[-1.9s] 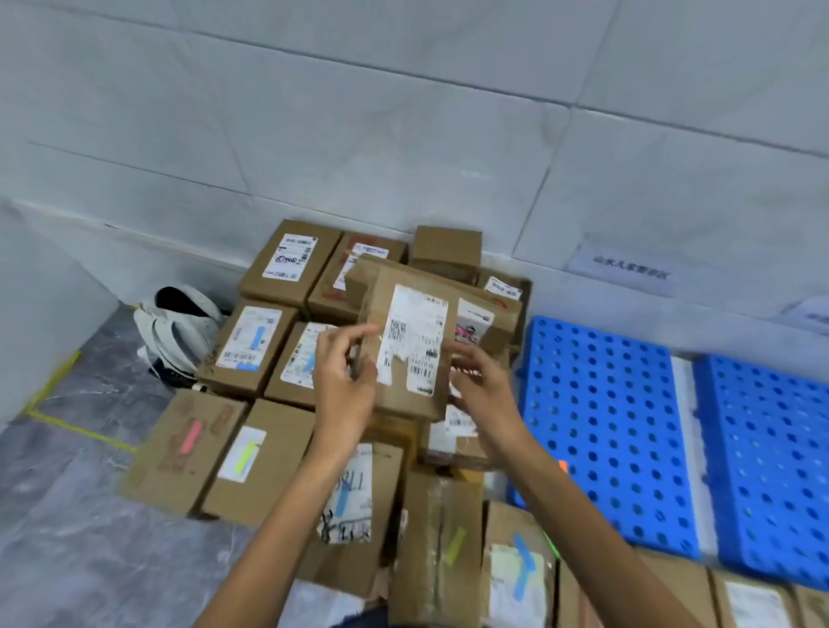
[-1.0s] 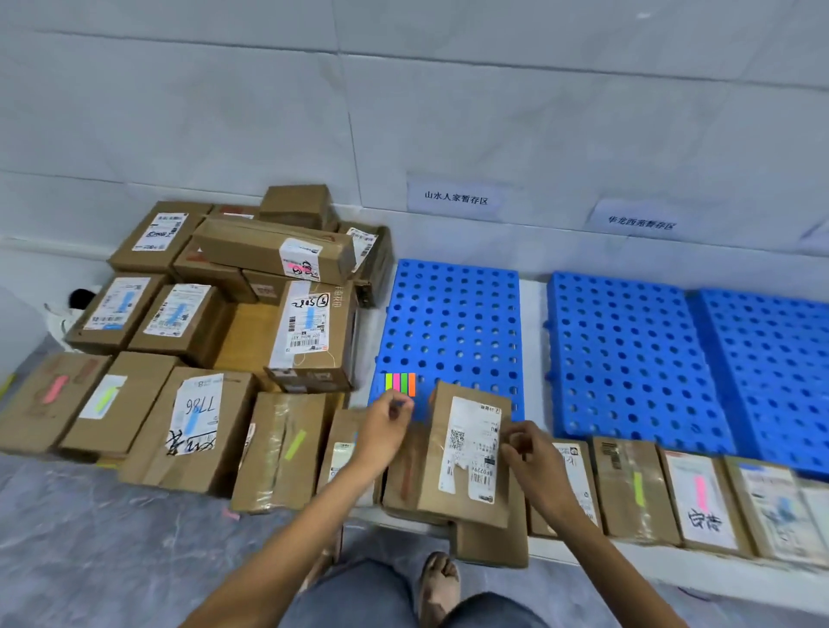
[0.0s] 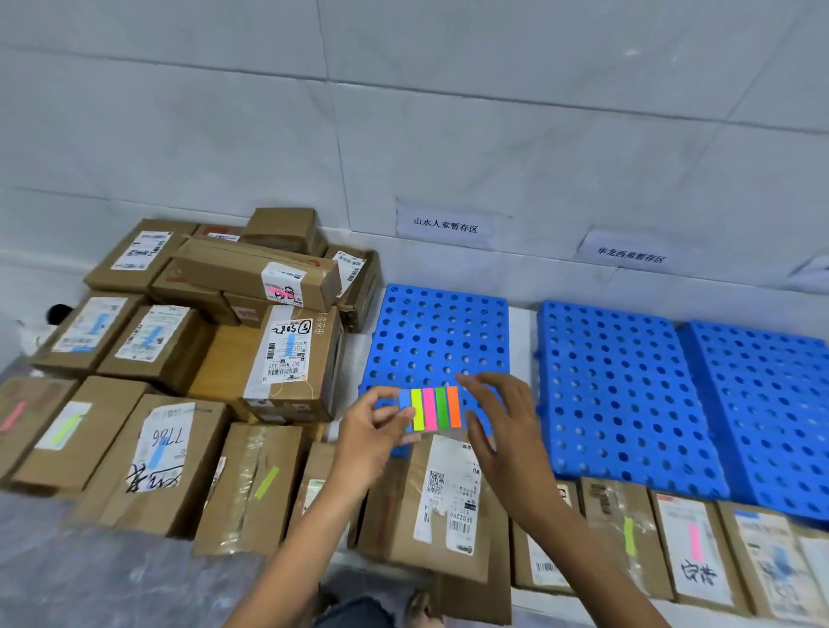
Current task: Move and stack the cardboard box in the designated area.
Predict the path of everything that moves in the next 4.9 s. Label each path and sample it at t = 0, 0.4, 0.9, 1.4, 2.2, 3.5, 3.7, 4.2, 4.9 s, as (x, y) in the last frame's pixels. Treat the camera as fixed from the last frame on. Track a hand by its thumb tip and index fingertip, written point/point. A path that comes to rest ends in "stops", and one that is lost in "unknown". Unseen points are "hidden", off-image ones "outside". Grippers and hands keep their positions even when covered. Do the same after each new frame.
cardboard box with torn QR label: (443, 508) (443, 508) (443, 508) (443, 508) (447, 495) (214, 331) (218, 354) stops
long narrow cardboard box: (256, 272) (256, 272) (256, 272) (256, 272) (256, 272) (256, 272) (256, 272) (247, 265) (200, 346)
five-colour sticky tab pad: (431, 408) (455, 460) (466, 503) (457, 528) (404, 475) (177, 320) (189, 328) (196, 254) (109, 326)
left hand: (411, 410)/(405, 398) (445, 474)/(437, 447) (460, 521)/(452, 488) (448, 511)/(451, 525) (381, 485)/(395, 488) (141, 307)/(150, 315) (154, 314)/(162, 322) (159, 239)/(168, 246) (62, 311)/(74, 322)
right hand: (470, 408)/(460, 376) (468, 464)/(459, 429) (478, 519)/(472, 489) (458, 540)/(464, 538) (445, 517)/(503, 457) (204, 329)/(232, 296) (217, 330)/(227, 308) (303, 268)/(321, 261) (280, 348)/(280, 338)

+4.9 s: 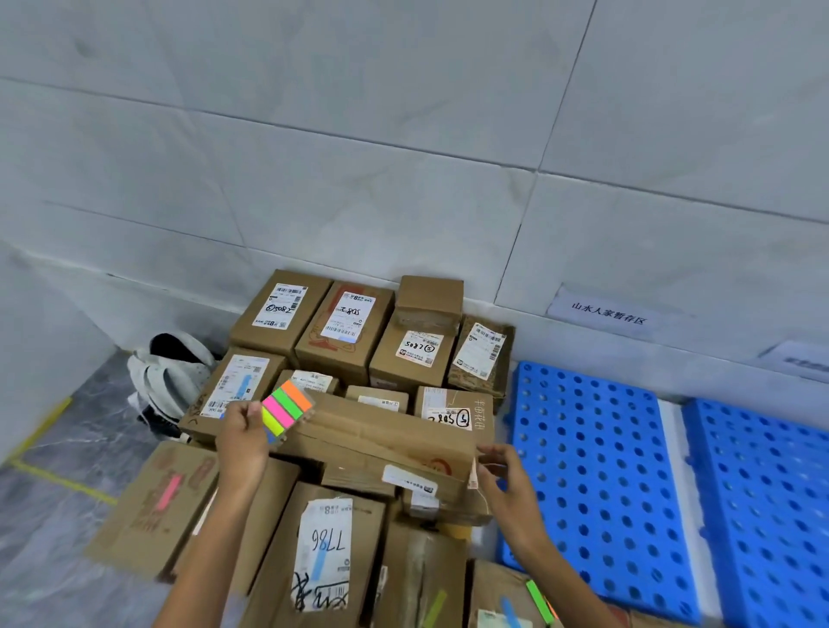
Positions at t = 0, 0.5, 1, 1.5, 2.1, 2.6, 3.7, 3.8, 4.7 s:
long narrow cardboard box: (376, 443) (326, 536) stops
worn patterned cardboard box: (481, 356) (481, 356) (486, 357) (587, 366) outside outside outside outside (589, 352)
five-colour sticky tab pad: (282, 409) (435, 362) (439, 371) (503, 409) (629, 610) outside outside outside hidden
left hand: (256, 401)/(264, 411) (418, 345)/(419, 361) (430, 357)/(428, 359) (493, 400)/(489, 398) (615, 599)/(610, 587) outside outside outside (541, 362)/(535, 326)
right hand: (477, 464)/(475, 452) (531, 387)/(530, 386) (503, 387)/(501, 389) (627, 409)/(627, 403) outside outside outside outside (588, 363)/(598, 331)

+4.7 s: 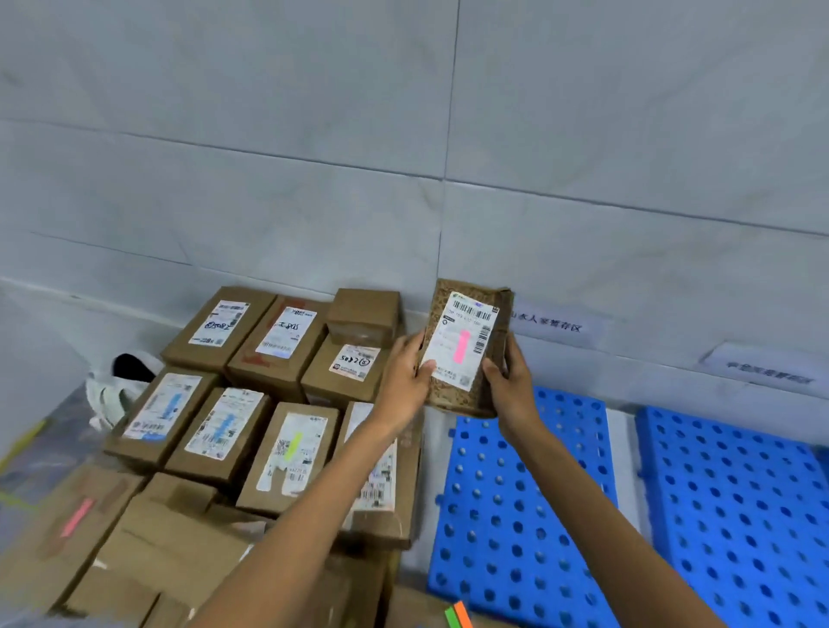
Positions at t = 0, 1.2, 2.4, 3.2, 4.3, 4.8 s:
worn patterned cardboard box: (465, 346) (424, 372) stops
small taped cardboard box: (364, 316) (428, 316) outside outside outside outside
clear sticky tab pad with green and orange tabs: (457, 616) (457, 616) (453, 603) (462, 607) outside outside
left hand: (435, 359)/(431, 324) (398, 323)/(383, 297) outside/(455, 606) outside/(433, 627) outside outside
right hand: (485, 360)/(498, 328) (465, 334)/(475, 304) outside outside outside outside

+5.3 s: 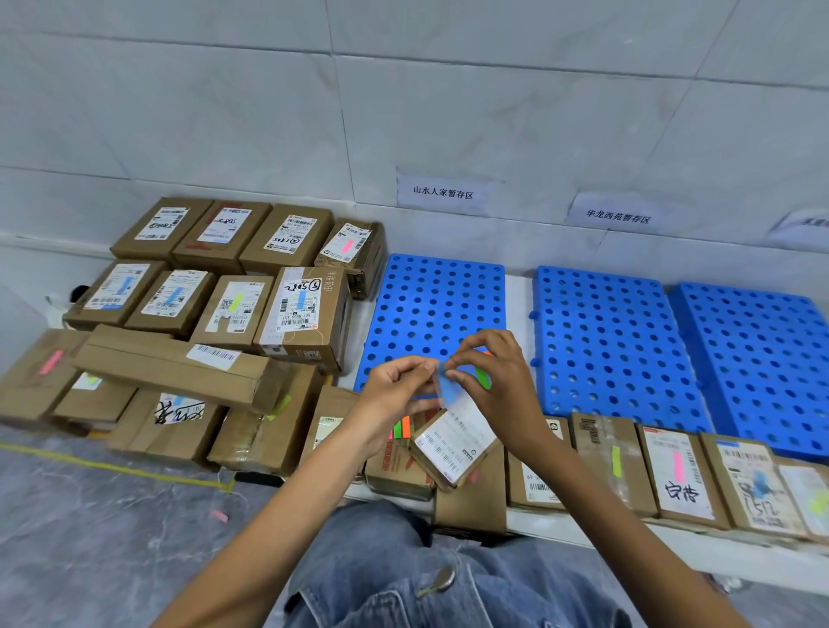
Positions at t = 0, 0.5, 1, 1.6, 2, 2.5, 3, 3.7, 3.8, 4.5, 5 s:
small taped cardboard box: (456, 438) (456, 438) (452, 438) (469, 436) (387, 283) (363, 233) (419, 245) stops
plain cardboard box marked 5082: (289, 237) (289, 237) (289, 237) (289, 237) (289, 237) (289, 237) (280, 223) (386, 208) (434, 274) (486, 408) (490, 404)
clear sticky tab pad with green and orange tabs: (459, 379) (455, 377) (382, 404) (395, 406) (395, 406) (395, 406) (395, 406) (395, 406) (395, 406) (391, 408) (430, 358)
left hand: (433, 364)/(444, 365) (431, 373)/(435, 373) (364, 404)/(366, 403) (457, 426)/(455, 410) (363, 269)/(362, 260) (256, 221)/(264, 221) (259, 241)/(259, 225) (360, 235)/(356, 210) (396, 296)/(400, 275) (376, 435)/(364, 417) (405, 357)/(406, 349)
right hand: (449, 367)/(445, 365) (445, 384)/(445, 387) (465, 404)/(464, 405) (460, 417)/(503, 388) (398, 273)/(430, 248) (350, 219)/(368, 211) (287, 236)/(293, 225) (426, 233)/(432, 207) (475, 297)/(475, 270) (527, 446)/(524, 412) (503, 371)/(495, 345)

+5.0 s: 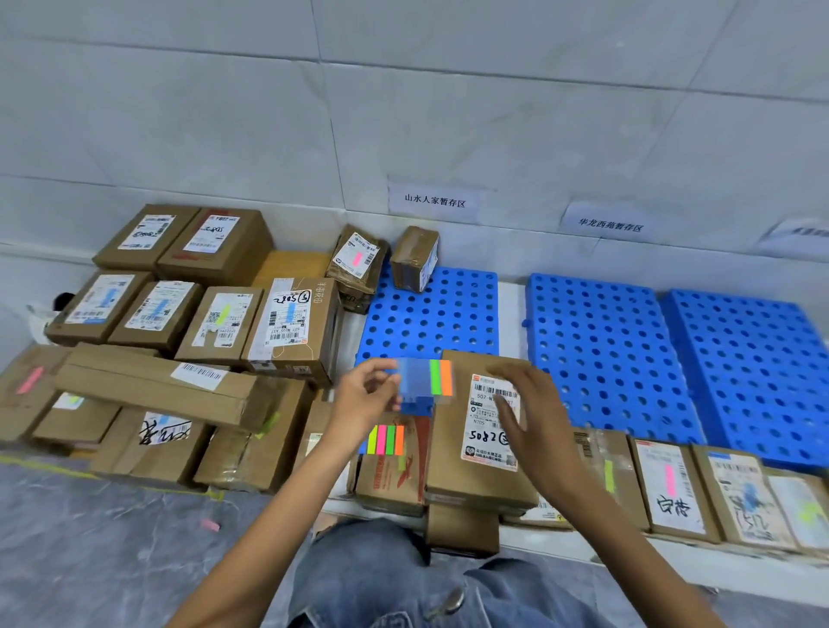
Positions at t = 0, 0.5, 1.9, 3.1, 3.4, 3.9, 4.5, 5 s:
plain cardboard box marked 5082: (483, 430) (483, 430) (427, 282) (280, 247) stops
cardboard box with red print: (214, 243) (214, 243) (214, 243) (216, 236) (214, 238) (176, 136) (453, 367) (468, 428)
clear sticky tab pad with green and orange tabs: (424, 378) (485, 382) (396, 445) stops
left hand: (397, 378)/(399, 370) (462, 385)/(471, 379) (387, 281)/(366, 249) (195, 251)/(184, 225) (190, 251)/(186, 230) (137, 137)/(124, 109) (399, 377)/(404, 352) (375, 446)/(368, 414)
right hand: (497, 395)/(489, 369) (478, 379)/(474, 359) (448, 303)/(483, 244) (220, 240)/(217, 233) (206, 243)/(216, 231) (211, 153)/(208, 129) (498, 382)/(496, 353) (509, 457)/(506, 433)

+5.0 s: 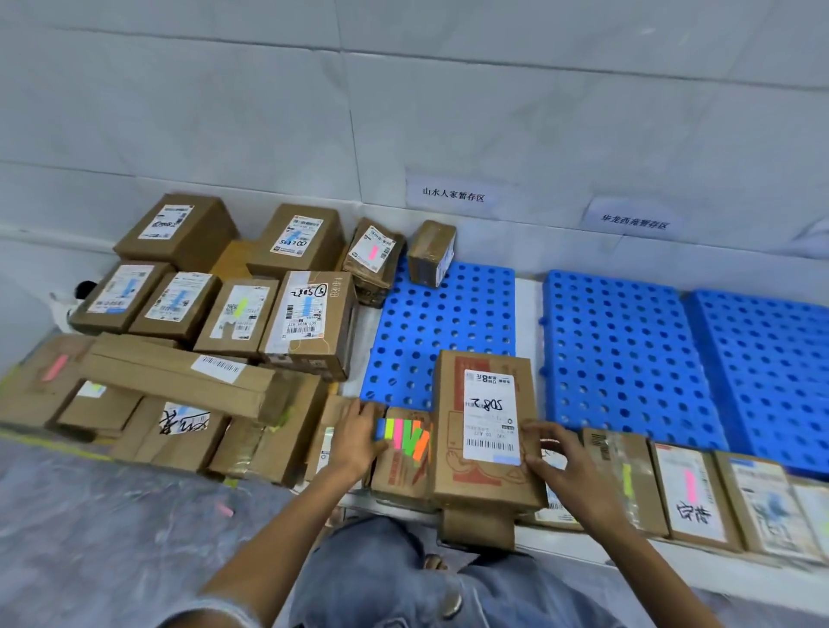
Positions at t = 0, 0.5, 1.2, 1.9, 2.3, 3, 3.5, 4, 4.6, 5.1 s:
cardboard box with red print: (486, 427) (489, 428) (487, 431) (501, 444) (501, 444) (501, 444) (501, 444) (493, 435) (223, 153) (190, 181)
five-colour sticky tab pad: (399, 431) (399, 431) (401, 422) (494, 375) (522, 383) (515, 402) (436, 381) (388, 422) (388, 422) hidden
clear sticky tab pad with green and orange tabs: (414, 444) (380, 417) hidden hidden hidden hidden hidden (365, 444) hidden hidden
left hand: (391, 442)/(384, 409) (354, 422)/(350, 412) (396, 427)/(401, 405) (484, 356)/(483, 331) (505, 384)/(506, 350) (493, 397)/(493, 362) (418, 376)/(415, 373) (448, 424)/(453, 407) (213, 166)/(217, 153) (183, 191)/(185, 180)
right hand: (528, 458)/(525, 434) (528, 458)/(527, 435) (526, 460)/(526, 436) (506, 361)/(507, 337) (513, 381)/(506, 355) (513, 391)/(509, 375) (500, 408)/(505, 408) (486, 429)/(524, 381) (276, 201)/(306, 146) (231, 216)/(243, 182)

